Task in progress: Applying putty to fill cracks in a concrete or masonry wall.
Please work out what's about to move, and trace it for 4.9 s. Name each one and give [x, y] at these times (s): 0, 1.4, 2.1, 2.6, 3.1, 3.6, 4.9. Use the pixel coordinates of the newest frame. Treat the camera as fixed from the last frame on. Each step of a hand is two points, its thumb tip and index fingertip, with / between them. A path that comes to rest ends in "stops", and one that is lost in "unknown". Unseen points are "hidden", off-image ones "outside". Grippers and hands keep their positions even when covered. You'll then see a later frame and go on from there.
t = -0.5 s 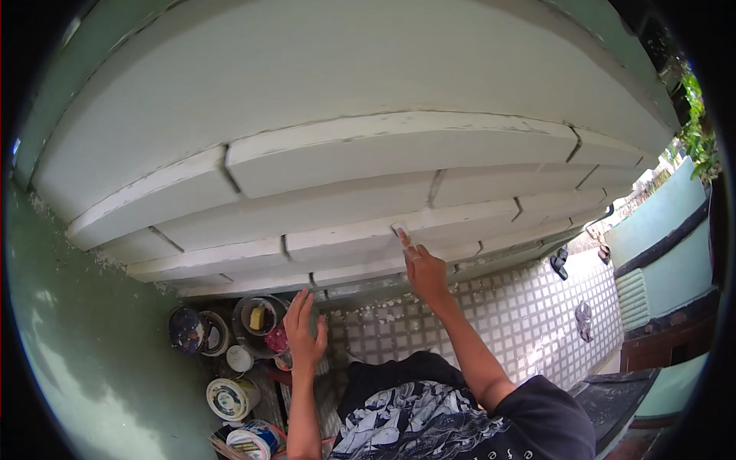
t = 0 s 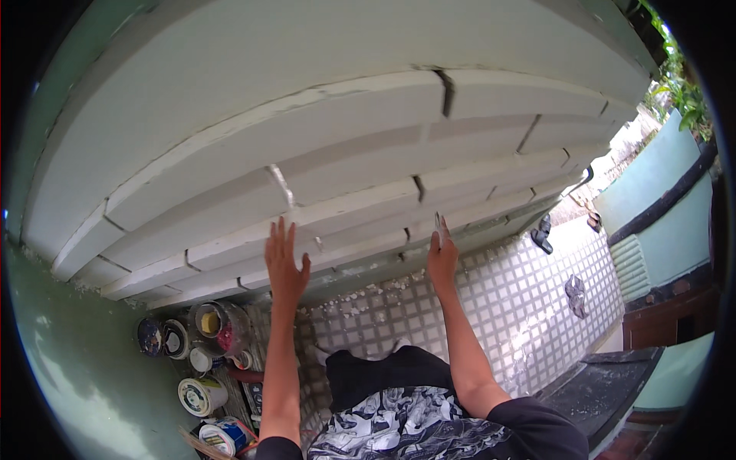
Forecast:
small narrow putty knife: [440, 227] [537, 193] [572, 184] [573, 163] [574, 158] [561, 164] [571, 167]
left hand: [303, 256]/[293, 224] [482, 196]/[482, 171] [483, 194]/[481, 166] [471, 196]/[467, 174] [481, 198]/[473, 173] [485, 197]/[482, 168] [482, 194]/[481, 169]
right hand: [433, 236]/[438, 220] [539, 193]/[535, 193] [576, 187]/[570, 182] [576, 173]/[574, 159] [573, 165]/[571, 152] [565, 169]/[562, 156] [573, 172]/[572, 160]

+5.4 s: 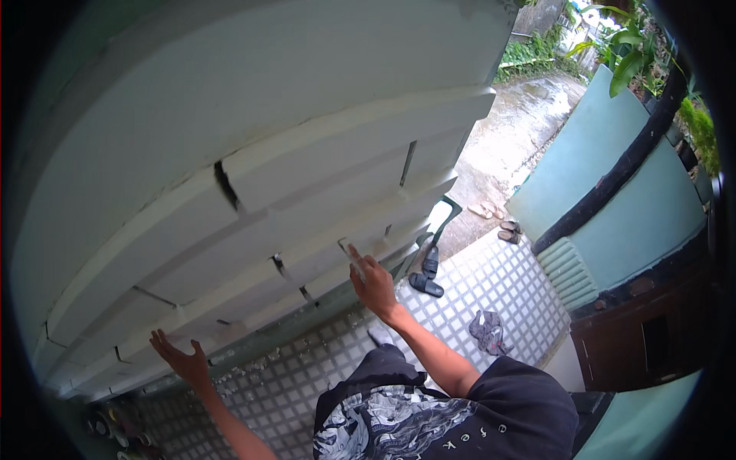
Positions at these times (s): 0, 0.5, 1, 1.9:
small narrow putty knife: [352, 255] [419, 265] [423, 234] [407, 239]
left hand: [188, 344]/[157, 330] [196, 333]/[168, 325] [266, 292]/[239, 277] [267, 293]/[239, 281]
right hand: [353, 271]/[350, 246] [418, 269]/[420, 259] [425, 245]/[419, 229] [411, 255]/[405, 235]

